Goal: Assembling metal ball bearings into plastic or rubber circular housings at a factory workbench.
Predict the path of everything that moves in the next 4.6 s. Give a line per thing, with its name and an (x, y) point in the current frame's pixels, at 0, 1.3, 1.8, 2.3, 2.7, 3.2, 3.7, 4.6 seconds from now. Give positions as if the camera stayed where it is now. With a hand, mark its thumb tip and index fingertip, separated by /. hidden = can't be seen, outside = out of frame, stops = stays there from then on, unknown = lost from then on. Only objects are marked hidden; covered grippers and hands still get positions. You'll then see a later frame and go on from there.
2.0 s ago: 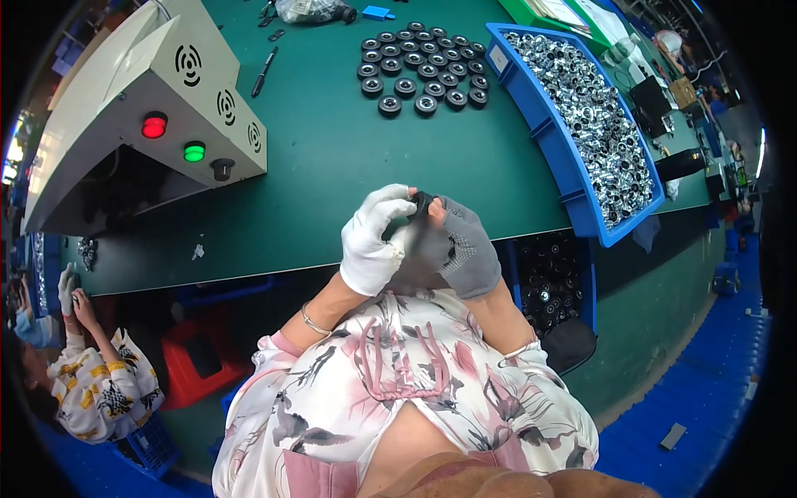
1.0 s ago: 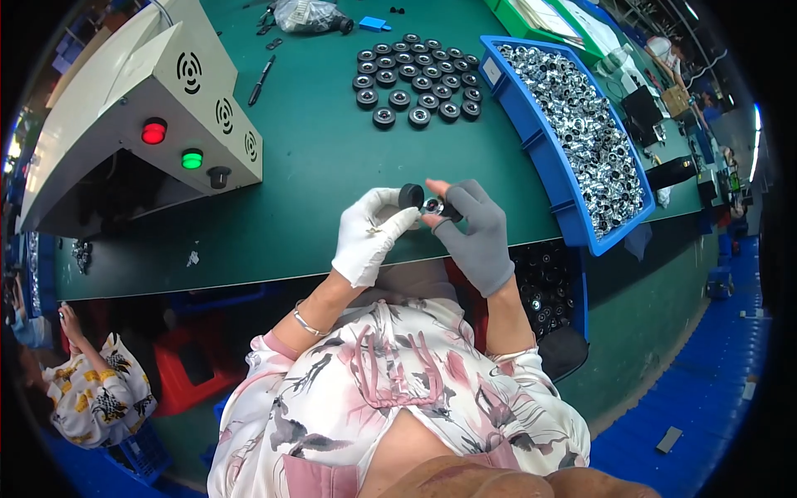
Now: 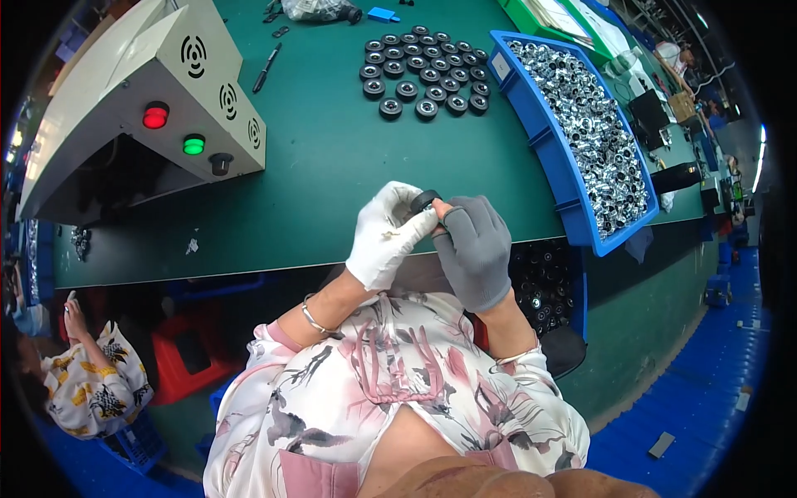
black round rubber housing: (425, 200) (403, 189) (393, 197) (398, 191) (394, 191) (395, 186) (400, 187) (410, 192)
shiny metal bearing: (431, 208) hidden hidden (399, 196) (399, 195) (399, 194) (399, 192) (410, 197)
left hand: (433, 212)/(425, 203) (405, 197)/(394, 174) (402, 200)/(393, 187) (400, 199)/(392, 178) (400, 201)/(392, 184) (396, 198)/(393, 180) (402, 197)/(393, 175) (405, 200)/(400, 181)
right hand: (442, 225)/(443, 208) (416, 207)/(414, 174) (405, 218)/(402, 188) (413, 206)/(410, 177) (416, 204)/(407, 179) (416, 201)/(409, 180) (416, 196)/(408, 179) (427, 193)/(420, 182)

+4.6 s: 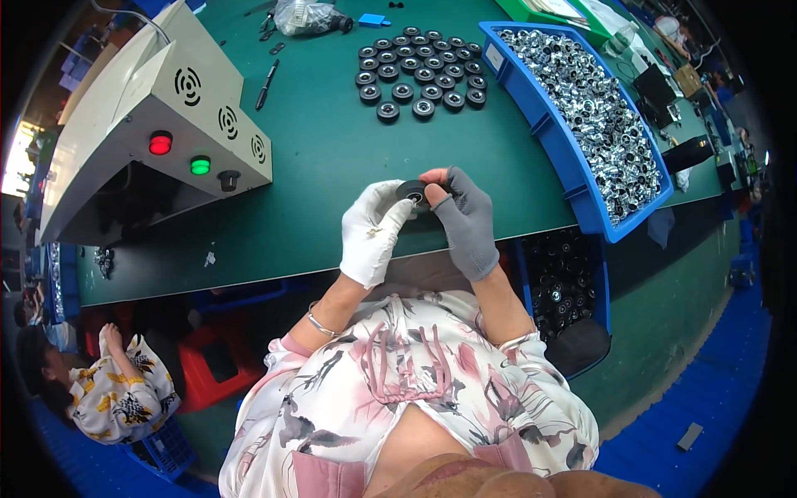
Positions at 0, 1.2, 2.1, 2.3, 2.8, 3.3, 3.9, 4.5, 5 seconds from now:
black round rubber housing: (412, 192) (416, 203) (420, 226) (427, 226) (432, 220) (439, 227) (421, 222) (374, 161) (356, 123)
shiny metal bearing: (413, 197) (419, 207) (422, 228) (428, 227) (433, 222) (428, 224) (422, 227) (375, 161) (357, 122)
left hand: (409, 201)/(403, 183) (416, 216)/(404, 174) (401, 212)/(431, 222) (404, 207)/(436, 225) (409, 208)/(437, 208) (427, 241)/(423, 215) (415, 231)/(405, 193) (383, 174)/(377, 143) (328, 89)/(331, 59)
right hand: (429, 191)/(422, 182) (424, 212)/(421, 195) (410, 245)/(420, 212) (417, 243)/(427, 210) (425, 237)/(433, 202) (440, 226)/(435, 213) (433, 213)/(425, 215) (414, 183)/(407, 164) (603, 166)/(600, 152)

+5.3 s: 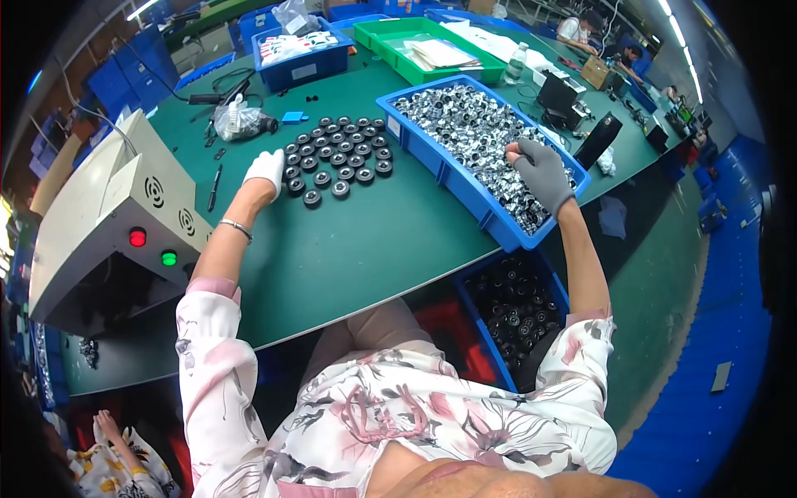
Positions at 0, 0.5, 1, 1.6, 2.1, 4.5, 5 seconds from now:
black round rubber housing: (276, 200) (262, 179) stops
shiny metal bearing: (276, 199) (262, 178) stops
shiny metal bearing: hidden hidden hidden hidden (476, 157) (354, 259) (353, 261)
left hand: (272, 176)/(275, 159) (261, 273)/(257, 257) (165, 240)/(160, 228) (179, 230)/(171, 216) (164, 226)/(157, 215) (314, 281)/(313, 260) (287, 267)/(314, 267)
right hand: (512, 153)/(510, 148) (485, 151)/(493, 146) (483, 155)/(491, 143) (486, 153)/(498, 144) (472, 157)/(483, 151) (356, 259)/(356, 251) (354, 261)/(354, 251)

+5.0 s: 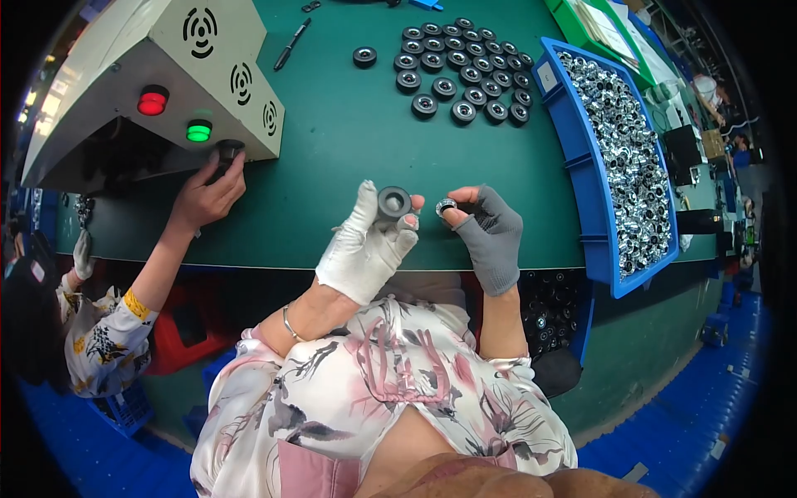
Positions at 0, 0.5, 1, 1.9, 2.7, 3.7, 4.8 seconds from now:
black round rubber housing: (394, 202) (403, 214) (404, 213) (428, 212) (431, 222) (427, 222) (437, 211)
shiny metal bearing: (446, 208) (446, 210) (448, 208) (432, 215) (433, 233) hidden (438, 220)
left hand: (367, 185)/(399, 197) (370, 191)/(408, 204) (372, 191)/(413, 198) (403, 210)/(426, 204) (431, 239)/(428, 212) (436, 237)/(429, 214) (435, 224)/(434, 207)
right hand: (449, 210)/(452, 196) (448, 213)/(452, 198) (449, 213)/(454, 197) (437, 231)/(439, 230) (432, 243)/(442, 213) (432, 240)/(441, 218) (450, 229)/(449, 209)

